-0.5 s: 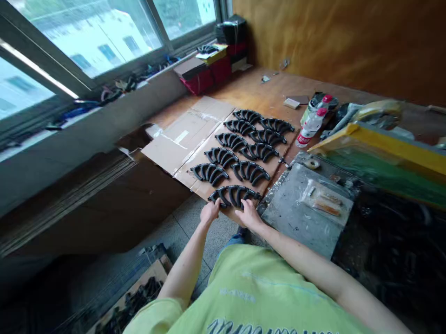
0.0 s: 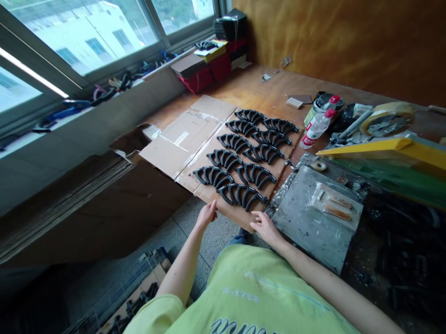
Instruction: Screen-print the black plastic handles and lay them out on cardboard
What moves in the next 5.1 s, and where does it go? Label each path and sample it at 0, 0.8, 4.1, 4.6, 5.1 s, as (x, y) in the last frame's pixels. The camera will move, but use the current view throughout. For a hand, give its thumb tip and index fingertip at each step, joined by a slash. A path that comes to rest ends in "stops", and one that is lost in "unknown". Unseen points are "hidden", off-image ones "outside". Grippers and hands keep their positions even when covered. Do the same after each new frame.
flattened cardboard sheet: (209, 150) (210, 151) (188, 131) (212, 130) (215, 136)
left hand: (217, 200)/(218, 210) (175, 200)/(177, 200) (102, 150)/(107, 157) (192, 171)/(188, 169) (214, 184)/(210, 183)
right hand: (252, 224)/(250, 214) (253, 230)/(257, 225) (273, 99)/(265, 106) unknown

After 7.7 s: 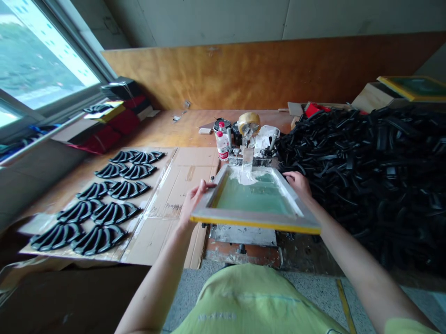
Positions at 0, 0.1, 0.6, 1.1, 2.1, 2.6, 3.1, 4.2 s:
yellow-edged printing screen frame: (252, 197) (250, 208) (247, 209) (246, 207) (260, 164) (257, 164) (257, 164) (247, 208)
small wooden squeegee: (247, 157) (247, 157) (253, 170) (248, 186) (248, 151) (248, 151) (248, 151) (247, 173)
black plastic handle: hidden hidden hidden hidden (251, 192) (193, 209) (188, 227) (187, 225)
black plastic handle: hidden hidden hidden hidden hidden (279, 187) (265, 189) hidden
left hand: (206, 184)/(216, 188) (214, 202)/(218, 200) (219, 213)/(217, 205) (220, 212)/(218, 206) (207, 168)/(216, 167) (200, 212)/(202, 220) (197, 201)/(195, 210) (221, 212)/(216, 204)
right hand: (285, 176)/(280, 174) (277, 171)/(275, 164) (252, 174)/(251, 173) (252, 189)/(251, 192) (257, 195)/(256, 187) (279, 198)/(272, 197) (268, 195)/(266, 190) (247, 176)/(245, 175)

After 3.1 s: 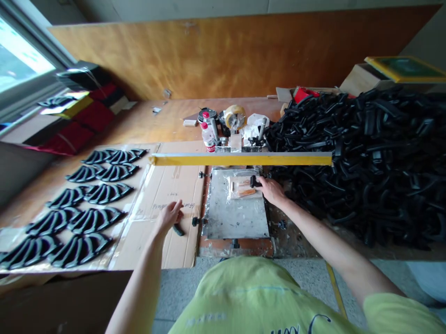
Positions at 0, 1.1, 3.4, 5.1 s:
yellow-edged printing screen frame: (242, 160) (238, 204) (243, 161) (244, 191)
small wooden squeegee: (236, 143) (235, 167) (234, 148) (234, 148)
black plastic handle: (256, 182) hidden hidden (163, 232)
left hand: (184, 200)/(183, 209) (210, 210)/(205, 201) unknown
right hand: (259, 188)/(257, 182) (236, 170)/(233, 169) (273, 175)/(270, 171) (268, 171)/(265, 172)

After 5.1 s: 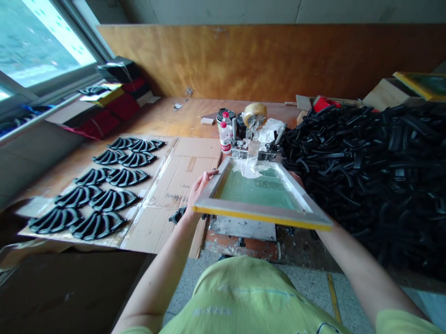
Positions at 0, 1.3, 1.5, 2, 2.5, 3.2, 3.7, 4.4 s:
yellow-edged printing screen frame: (256, 191) (251, 203) (259, 185) (258, 159) (258, 159) (264, 156) (255, 196) (250, 203)
small wooden squeegee: (253, 151) (251, 154) (256, 146) (256, 146) (256, 146) (256, 146) (256, 146) (249, 186)
black plastic handle: hidden hidden hidden (228, 198) (169, 226) stops
black plastic handle: hidden hidden hidden hidden (299, 190) (253, 188) hidden hidden
left hand: (208, 175)/(217, 174) (216, 193)/(218, 187) (208, 168)/(217, 168) (236, 199)/(242, 205) (175, 226)/(175, 242) (207, 149)/(215, 155) (207, 177)/(219, 180) (221, 204)/(219, 196)
right hand: (282, 174)/(278, 176) (256, 161)/(254, 148) (283, 156)/(281, 151) (242, 207)/(239, 204) (297, 202)/(293, 193) (265, 189)/(255, 187) (274, 183)/(271, 184) (256, 187)/(253, 189)

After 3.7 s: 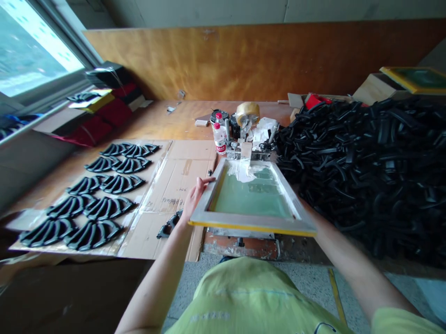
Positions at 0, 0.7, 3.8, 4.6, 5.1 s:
yellow-edged printing screen frame: (251, 195) (247, 202) (250, 199) (246, 202) (246, 204)
small wooden squeegee: (246, 151) (243, 185) (245, 153) (242, 190) (239, 173)
left hand: (201, 179)/(214, 181) (218, 205)/(216, 197) (201, 188)/(213, 186) (216, 209)/(212, 201) (216, 208)/(211, 200)
right hand: (270, 181)/(266, 182) (252, 186)/(249, 188) unknown

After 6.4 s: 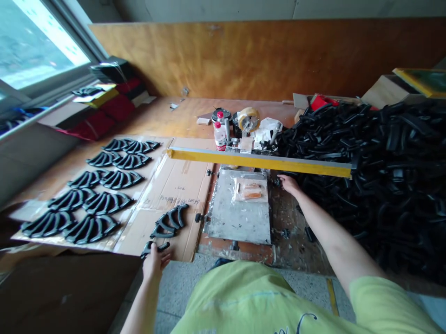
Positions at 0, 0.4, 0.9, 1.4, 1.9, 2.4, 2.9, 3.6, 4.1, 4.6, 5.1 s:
yellow-edged printing screen frame: (258, 162) (258, 162) (264, 158) (250, 194) (245, 206) (245, 205) (244, 205) (271, 157) (248, 151) stops
small wooden squeegee: (246, 145) (246, 145) (246, 145) (246, 145) (241, 169) (235, 194) (237, 189) (241, 143) hidden hidden hidden
black plastic handle: (166, 225) (166, 225) (166, 225) (166, 225) (166, 225) (166, 225) (166, 225) (166, 225) (166, 225) (166, 225) (154, 224)
black plastic handle: (161, 234) (161, 234) (161, 234) (161, 234) (161, 234) (161, 234) (161, 234) (161, 234) (161, 234) (161, 234) (148, 230)
black plastic handle: (155, 248) (158, 238) (149, 245) (149, 245) (149, 245) (149, 245) (149, 245) (149, 245) (149, 245) (148, 254) (138, 239)
black plastic handle: (278, 181) (281, 180) (244, 189) hidden hidden hidden hidden (249, 189) (191, 223) (176, 212) (179, 208)
left hand: (159, 243)/(165, 248) (162, 228)/(166, 236) (190, 152)/(204, 159) (195, 178)/(208, 180) (213, 207)/(212, 199) (213, 206)/(214, 200) (213, 207)/(212, 200) (197, 160)/(210, 159) (189, 225)/(197, 231) (153, 250)/(164, 254) (149, 237)/(155, 242)
right hand: (280, 178)/(277, 179) (278, 186)/(279, 179) (252, 192)/(244, 188) (283, 167)/(279, 160) (246, 170)/(246, 168) (246, 192)/(243, 194) (243, 188)/(240, 186) (257, 190)/(255, 183) (201, 235)/(198, 228) (177, 228)/(174, 223) (176, 225)/(178, 219)

